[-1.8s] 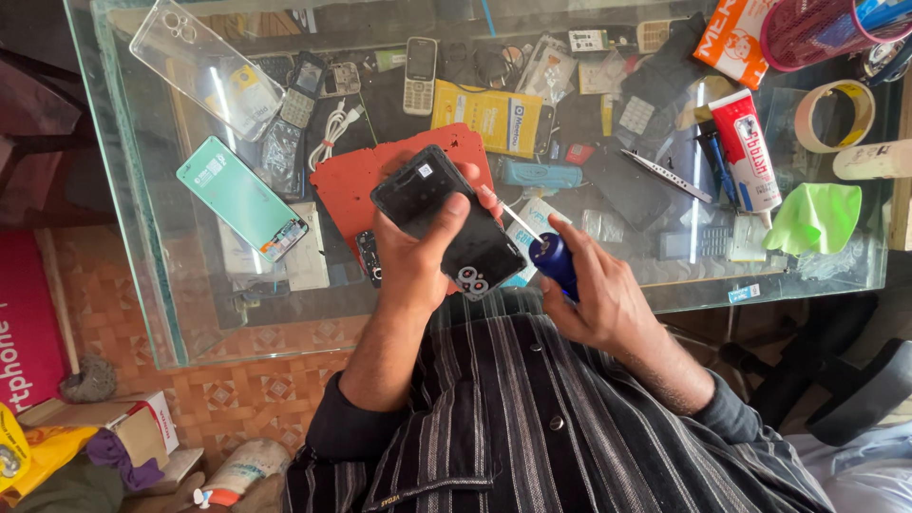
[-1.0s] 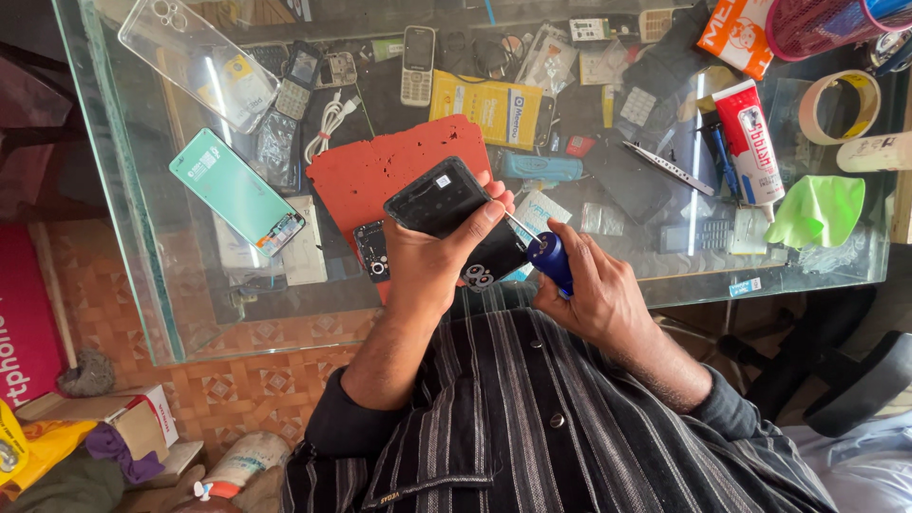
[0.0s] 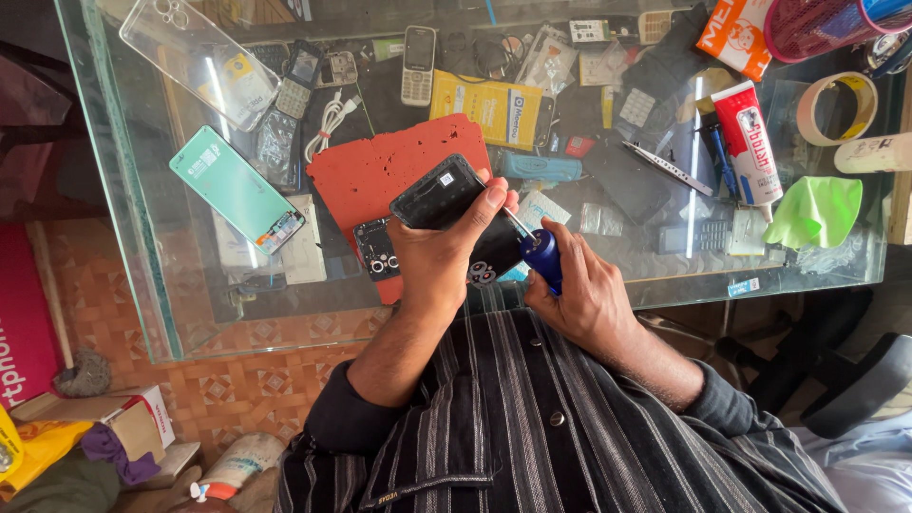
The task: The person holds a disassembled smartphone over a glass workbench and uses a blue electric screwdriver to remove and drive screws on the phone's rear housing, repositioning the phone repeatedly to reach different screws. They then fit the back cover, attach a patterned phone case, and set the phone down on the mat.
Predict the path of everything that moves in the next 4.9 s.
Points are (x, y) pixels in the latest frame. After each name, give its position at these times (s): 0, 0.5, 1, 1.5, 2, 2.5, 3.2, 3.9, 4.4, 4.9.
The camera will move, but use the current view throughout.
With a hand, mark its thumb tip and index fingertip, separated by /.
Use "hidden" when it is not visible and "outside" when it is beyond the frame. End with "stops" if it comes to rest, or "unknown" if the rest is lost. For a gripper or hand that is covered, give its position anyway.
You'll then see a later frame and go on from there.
phone back cover with patterned outside and black inside: (459, 219) (462, 222) (467, 224) (470, 223) (477, 226) (476, 229) (486, 229) (419, 220) stops
blue electric screwdriver: (544, 258) (547, 257) (546, 253) (545, 250) (548, 246) (547, 247) (527, 262) (566, 275) (548, 275) (549, 277)
left hand: (495, 189)/(483, 180) (500, 197)/(487, 180) (503, 201)/(494, 186) (504, 199)/(496, 187) (511, 204)/(509, 190) (486, 197)/(482, 157) (516, 210)/(506, 152) (381, 161)/(374, 134) (382, 163)/(381, 140) (390, 163)/(389, 144)
right hand: (533, 276)/(551, 216) (538, 274)/(555, 214) (537, 271)/(554, 213) (535, 268)/(554, 209) (536, 263)/(557, 208) (537, 263)/(555, 207) (520, 279)/(533, 219) (567, 290)/(559, 237) (549, 290)/(544, 238) (549, 294)/(544, 243)

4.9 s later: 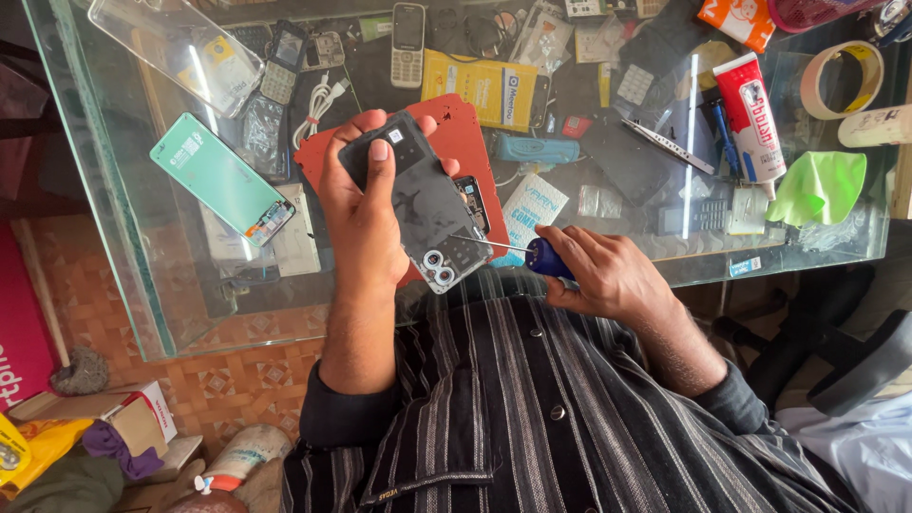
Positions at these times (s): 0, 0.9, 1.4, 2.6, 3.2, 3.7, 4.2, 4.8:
phone back cover with patterned outside and black inside: (416, 202) (427, 205) (566, 203) (544, 194) stops
blue electric screwdriver: (550, 258) (657, 153) (704, 130) stops
disassembled smartphone with red and black screen film: (472, 204) (472, 204) (472, 204) (430, 235) (430, 230) (431, 231) (424, 233) (418, 211)
left hand: (381, 139)/(379, 118) (382, 148)/(391, 137) (558, 269)/(561, 260) (440, 275)/(429, 242) (442, 270)/(428, 238) (442, 271)/(428, 239) (409, 287)/(386, 229) (371, 228)/(362, 205)
right hand: (552, 275)/(546, 222) (640, 167)/(672, 119) (641, 137)/(637, 125) (492, 195)/(493, 181) (481, 186)/(491, 180) (566, 108)/(573, 126) (505, 222)/(497, 192) (485, 192)/(472, 165)

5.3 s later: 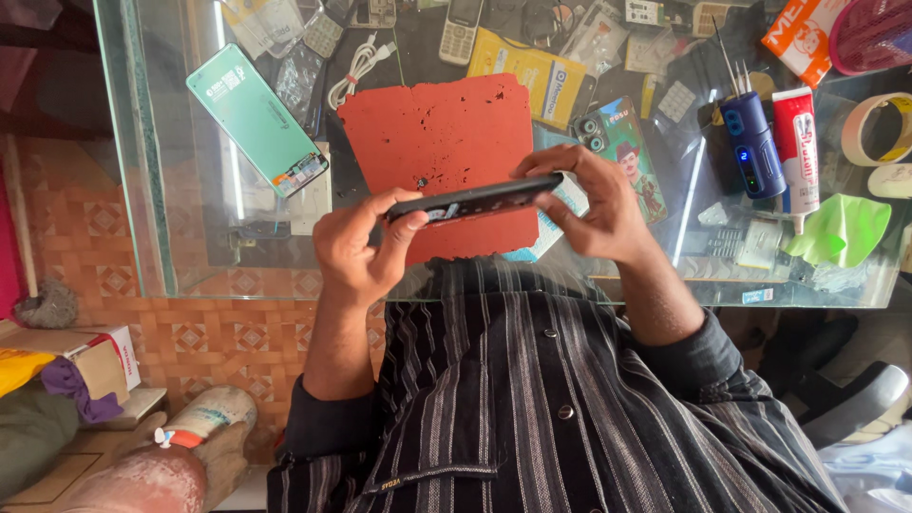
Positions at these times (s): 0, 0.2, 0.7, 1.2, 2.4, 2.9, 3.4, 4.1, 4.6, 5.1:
disassembled smartphone with red and black screen film: (475, 200) (475, 216) (482, 221) (474, 222) (490, 206) (498, 204) (494, 215) (499, 210) (506, 198) (508, 195)
left hand: (425, 211)/(411, 192) (452, 228)/(439, 210) (467, 239)/(438, 200) (439, 210)/(428, 203) (437, 168)/(459, 144) (432, 170)/(470, 157) (452, 175)/(449, 135) (460, 180)/(445, 115) (522, 242)/(453, 128) (499, 214)/(466, 137)
right hand: (532, 199)/(533, 172) (507, 238)/(511, 194) (514, 221)/(520, 201) (510, 226)/(515, 206) (550, 189)/(474, 204) (544, 175)/(465, 210) (549, 192)/(467, 223) (551, 186)/(469, 212) (558, 179)/(495, 184) (562, 177)/(497, 185)

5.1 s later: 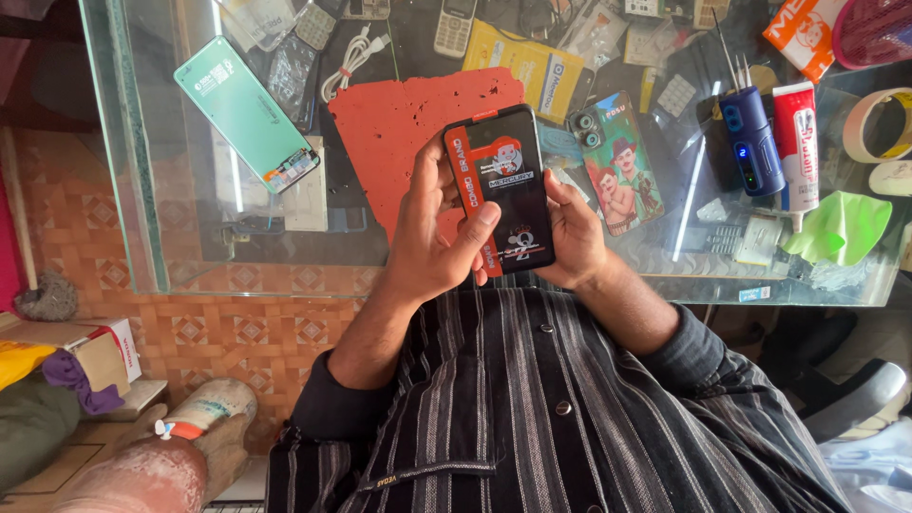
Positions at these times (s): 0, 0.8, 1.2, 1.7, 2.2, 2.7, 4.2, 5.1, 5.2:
disassembled smartphone with red and black screen film: (499, 191) (498, 188) (500, 186) (501, 186) (494, 185) (476, 181) (488, 202) stops
left hand: (490, 210)/(457, 131) (514, 229)/(448, 126) (508, 205)/(454, 121) (468, 184)/(452, 114) (473, 179)/(449, 114) (454, 162)/(442, 114) (447, 180)/(419, 113) (469, 203)/(438, 120) (470, 214)/(429, 114)
right hand: (556, 171)/(490, 180) (554, 169)/(485, 180) (554, 165)/(492, 169) (556, 162)/(485, 176) (561, 155)/(467, 173) (508, 240)/(478, 182) (550, 292)/(483, 208) (508, 298)/(492, 183) (513, 301)/(490, 180)

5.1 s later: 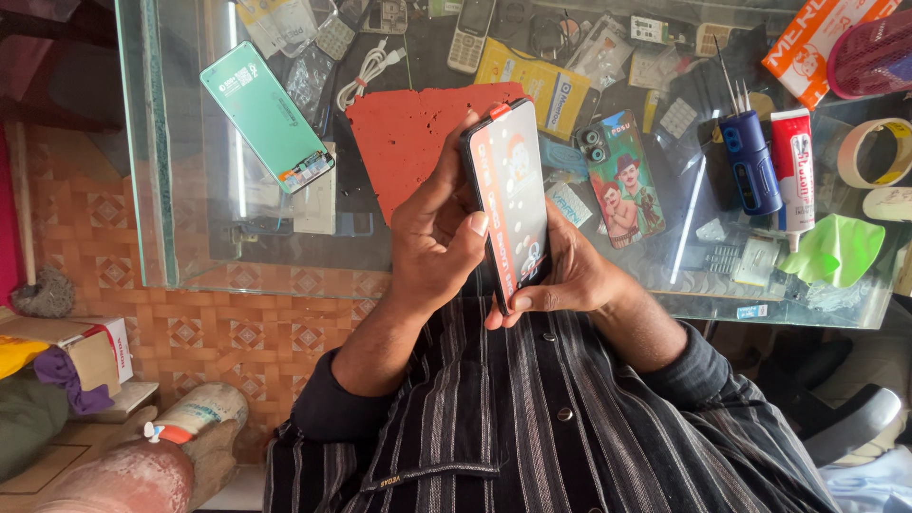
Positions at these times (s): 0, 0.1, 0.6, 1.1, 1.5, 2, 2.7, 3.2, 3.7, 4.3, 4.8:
phone back cover with patterned outside and black inside: (621, 178) (621, 178) (621, 178) (621, 178) (621, 178) (621, 178) (621, 178) (621, 178) (621, 178) (618, 162) (599, 129)
disassembled smartphone with red and black screen film: (506, 204) (505, 207) (503, 215) (503, 207) (526, 204) (558, 263) (553, 265) (504, 247) (509, 236) (450, 165) (416, 170)
left hand: (482, 210)/(456, 132) (484, 221)/(449, 125) (494, 223)/(463, 128) (491, 237)/(465, 129) (505, 228)/(511, 202) (543, 273)/(556, 243) (535, 278)/(532, 234) (500, 260)/(478, 238) (500, 250)/(473, 229) (407, 170)/(403, 147) (438, 235)/(385, 149)
right hand: (515, 305)/(502, 193) (519, 307)/(501, 190) (517, 316)/(496, 197) (509, 308)/(498, 197) (525, 277)/(530, 189) (572, 271)/(579, 243) (564, 272)/(582, 250) (583, 237)/(601, 232) (576, 224)/(560, 221) (594, 193)/(639, 153) (568, 168)/(596, 143)

